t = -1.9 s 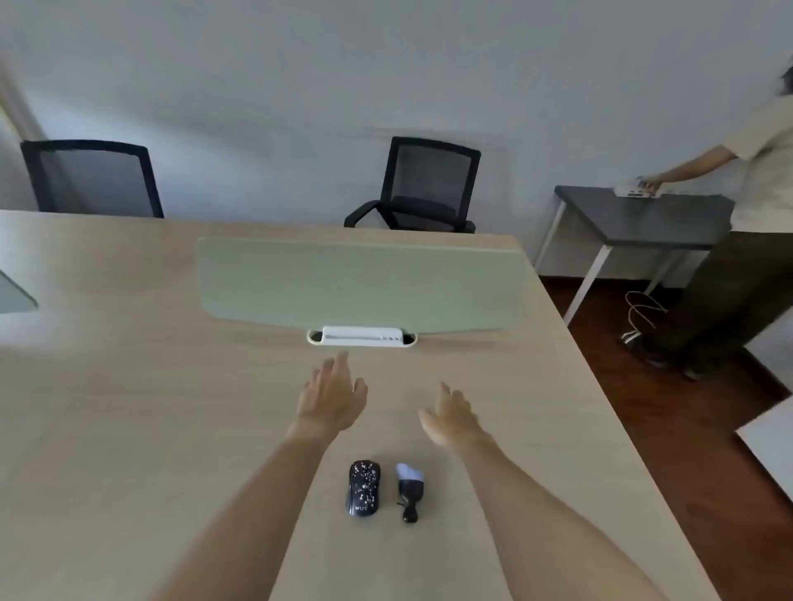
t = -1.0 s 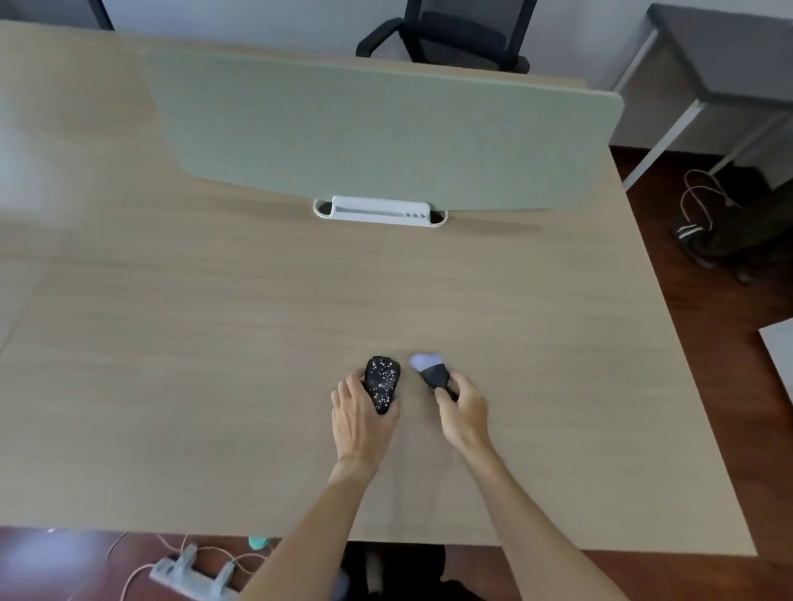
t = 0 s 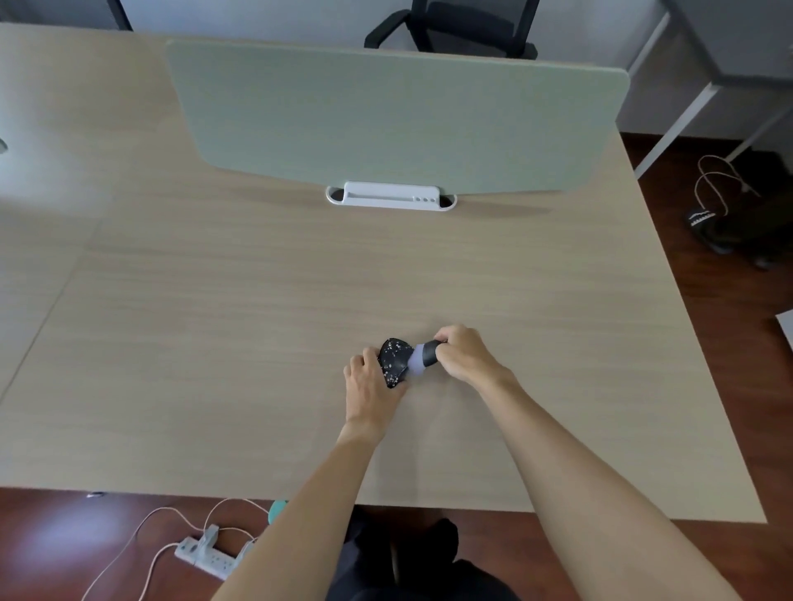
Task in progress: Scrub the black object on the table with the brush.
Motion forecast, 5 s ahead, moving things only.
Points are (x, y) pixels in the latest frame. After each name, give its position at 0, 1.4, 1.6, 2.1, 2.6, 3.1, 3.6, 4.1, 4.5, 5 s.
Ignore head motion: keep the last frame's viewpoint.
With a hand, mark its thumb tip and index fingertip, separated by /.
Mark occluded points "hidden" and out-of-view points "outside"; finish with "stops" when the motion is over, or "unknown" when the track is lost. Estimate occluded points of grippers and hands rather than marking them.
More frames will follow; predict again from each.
small black brush with lavender bristles: (429, 354) (432, 347) (410, 338) (409, 342) (395, 355) (416, 346) (419, 344) (412, 338) (409, 335) (398, 326)
left hand: (408, 379)/(380, 360) (397, 398)/(387, 358) (394, 399)/(389, 356) (394, 399)/(380, 350) (412, 385)/(387, 366) (400, 387)/(380, 364) (404, 386)/(378, 342) (394, 392)/(368, 358) (394, 392)/(367, 365) (392, 394)/(368, 365)
right hand: (454, 357)/(439, 358) (451, 338)/(434, 339) (434, 331)/(411, 332) (431, 332)/(408, 334) (412, 346)/(393, 348) (435, 342)/(417, 341) (441, 344)/(424, 341) (431, 336)/(417, 333) (424, 326)/(414, 325) (418, 318)/(414, 321)

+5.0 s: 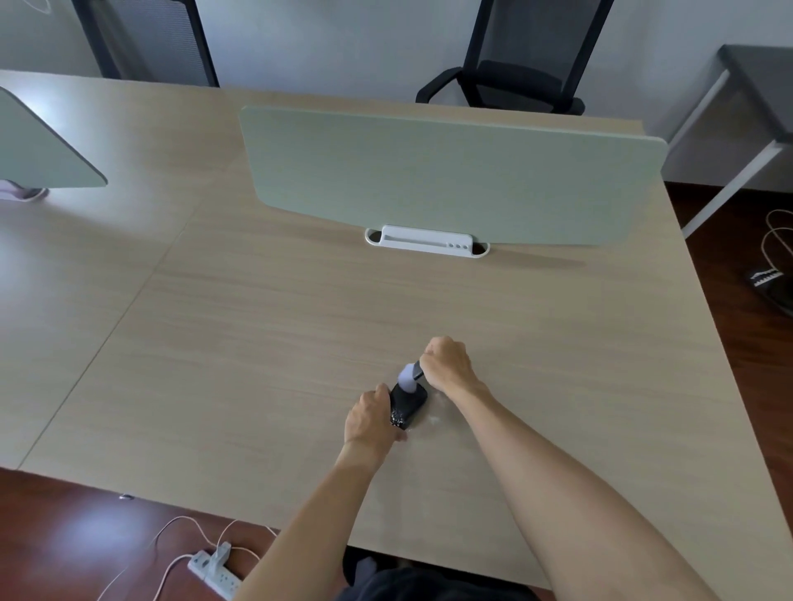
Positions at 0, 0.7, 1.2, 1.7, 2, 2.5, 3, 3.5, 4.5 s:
small black brush with lavender bristles: (415, 372) (435, 393) (431, 392) (416, 400) (432, 401) (426, 403) (418, 404) (418, 401) (446, 396)
left hand: (405, 437)/(386, 405) (407, 436)/(386, 407) (395, 433)/(400, 376) (401, 434)/(393, 379) (400, 437)/(391, 380) (382, 429)/(397, 372) (382, 410)/(409, 382) (383, 402)/(398, 383) (391, 419)/(388, 397)
right hand: (437, 364)/(433, 367) (451, 389)/(444, 387) (449, 390)/(439, 389) (437, 399)/(425, 399) (450, 402)/(441, 402) (442, 404)/(434, 405) (437, 403)/(429, 407) (439, 403)/(433, 405) (463, 403)/(459, 404)

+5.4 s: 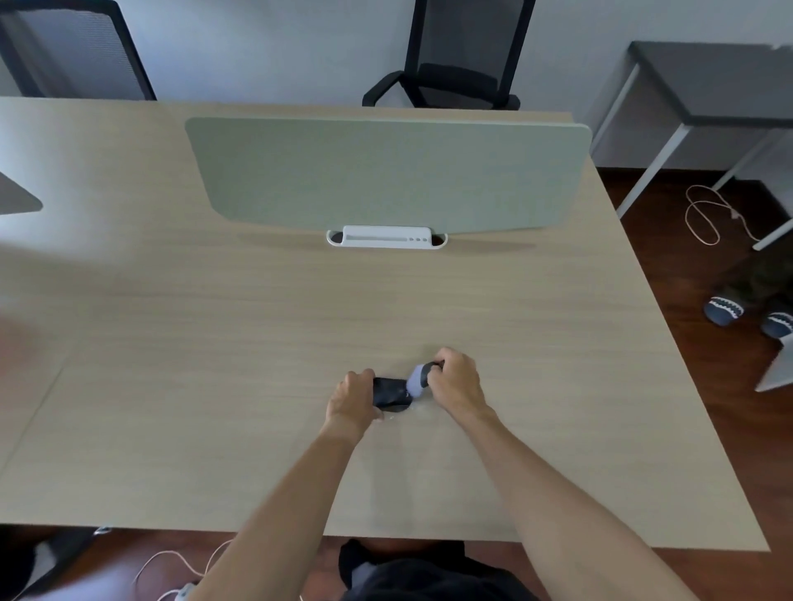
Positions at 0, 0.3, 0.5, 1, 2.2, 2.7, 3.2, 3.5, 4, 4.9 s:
black computer mouse: (388, 394) (388, 394) (388, 395) (385, 394) (376, 392) (378, 392) (380, 390) (388, 386) (385, 387) (387, 375)
small black brush with lavender bristles: (426, 374) (419, 392) (418, 393) (405, 387) (394, 384) (385, 378) (408, 378) (396, 368) (390, 363) (406, 358)
left hand: (379, 414)/(368, 387) (375, 415)/(367, 390) (377, 416)/(367, 390) (379, 417)/(368, 389) (380, 420)/(370, 386) (381, 421)/(367, 388) (371, 414)/(370, 379) (393, 396)/(375, 359) (401, 408)/(351, 355) (397, 399)/(378, 372)
right hand: (444, 374)/(439, 377) (440, 394)/(429, 396) (437, 395)/(430, 397) (424, 385)/(419, 390) (411, 382)/(398, 380) (398, 373)/(393, 377) (420, 371)/(412, 375) (414, 365)/(403, 366) (404, 357)/(398, 357) (419, 352)/(413, 355)

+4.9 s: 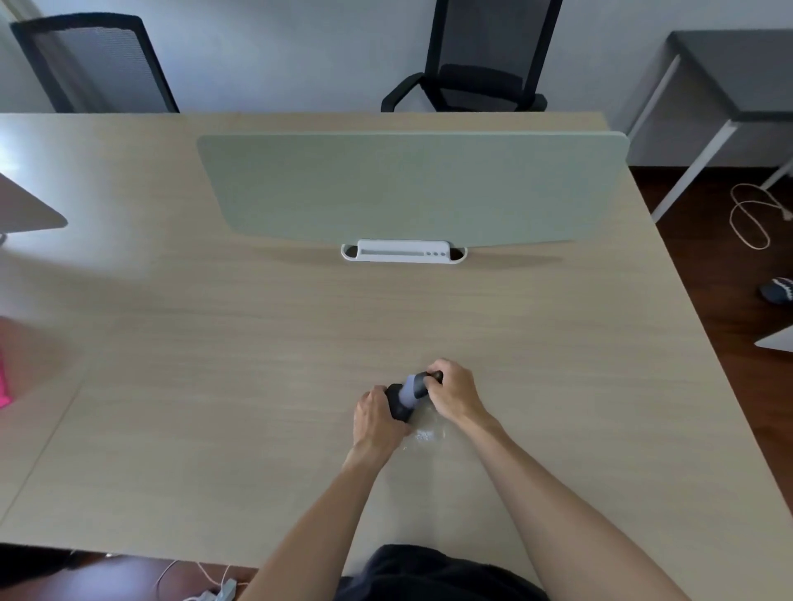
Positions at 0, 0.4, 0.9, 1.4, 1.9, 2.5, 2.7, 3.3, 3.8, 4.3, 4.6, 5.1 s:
small black brush with lavender bristles: (420, 385) (414, 381) (433, 377) (428, 374) (423, 386) (432, 387) (410, 400) (429, 396) (426, 407) (402, 402) (429, 393) (427, 395)
left hand: (410, 430)/(390, 399) (410, 436)/(387, 400) (409, 437)/(375, 387) (411, 437)/(373, 386) (411, 437)/(379, 387) (402, 439)/(393, 385) (401, 443)/(391, 384) (381, 440)/(376, 403) (362, 409)/(395, 377) (364, 409)/(375, 384) (372, 413)/(372, 384) (377, 420)/(370, 391)
right hand: (433, 379)/(427, 381) (427, 378)/(422, 381) (444, 374)/(442, 379) (440, 372)/(438, 383) (434, 390)/(433, 397) (443, 387)/(439, 394) (424, 399)/(427, 407) (441, 395)/(436, 404) (442, 406)/(437, 412) (416, 401)/(411, 404) (443, 389)/(438, 396) (445, 399)/(450, 412)

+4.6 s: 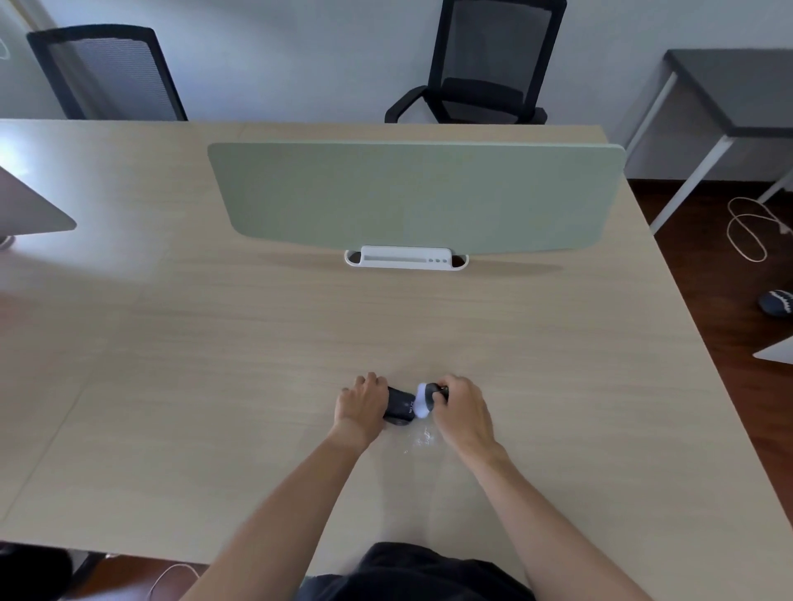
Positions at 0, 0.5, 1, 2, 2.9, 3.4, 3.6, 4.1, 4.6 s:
small black brush with lavender bristles: (431, 397) (429, 398) (427, 393) (426, 377) (424, 399) (413, 397) (420, 388) (417, 376) (413, 380)
left hand: (374, 417)/(374, 387) (379, 424)/(372, 395) (383, 428)/(375, 400) (382, 433)/(362, 364) (349, 412)/(379, 367) (414, 409)/(372, 388) (406, 419)/(381, 381) (401, 432)/(374, 379) (391, 430)/(377, 380)
right hand: (445, 392)/(440, 400) (447, 402)/(452, 415) (447, 403)/(456, 404) (438, 375)/(428, 380) (434, 395)/(424, 400) (423, 392)/(419, 398) (433, 383)/(431, 391) (434, 369)/(421, 375) (427, 367)/(416, 370)

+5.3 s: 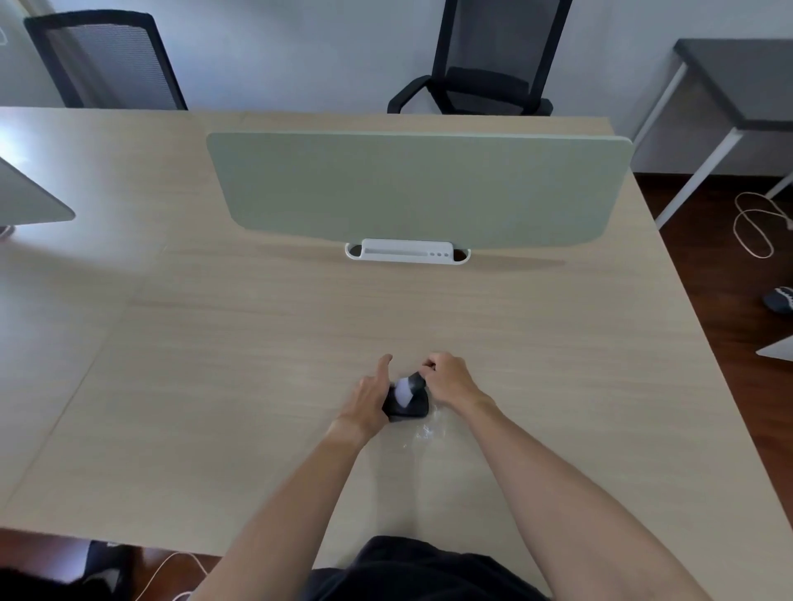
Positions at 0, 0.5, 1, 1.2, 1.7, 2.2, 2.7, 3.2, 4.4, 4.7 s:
black computer mouse: (405, 404) (406, 407) (406, 406) (407, 406) (404, 398) (404, 396) (401, 392) (394, 391) (393, 392) (396, 398)
small black brush with lavender bristles: (414, 383) (420, 385) (424, 381) (409, 374) (409, 385) (411, 386) (415, 384) (413, 380) (429, 391) (412, 392)
left hand: (382, 409)/(389, 358) (375, 406)/(394, 356) (374, 405)/(394, 359) (379, 403)/(394, 361) (376, 404)/(388, 362) (382, 408)/(387, 370) (389, 414)/(385, 372) (392, 422)/(390, 370) (398, 428)/(375, 387) (377, 408)/(396, 369)
right hand: (428, 367)/(425, 377) (439, 373)/(437, 383) (440, 367)/(436, 377) (423, 362)/(428, 377) (421, 374)/(413, 378) (422, 375)/(416, 378) (426, 377)/(422, 378) (425, 373)/(422, 377) (437, 386)/(438, 392) (425, 386)/(424, 391)

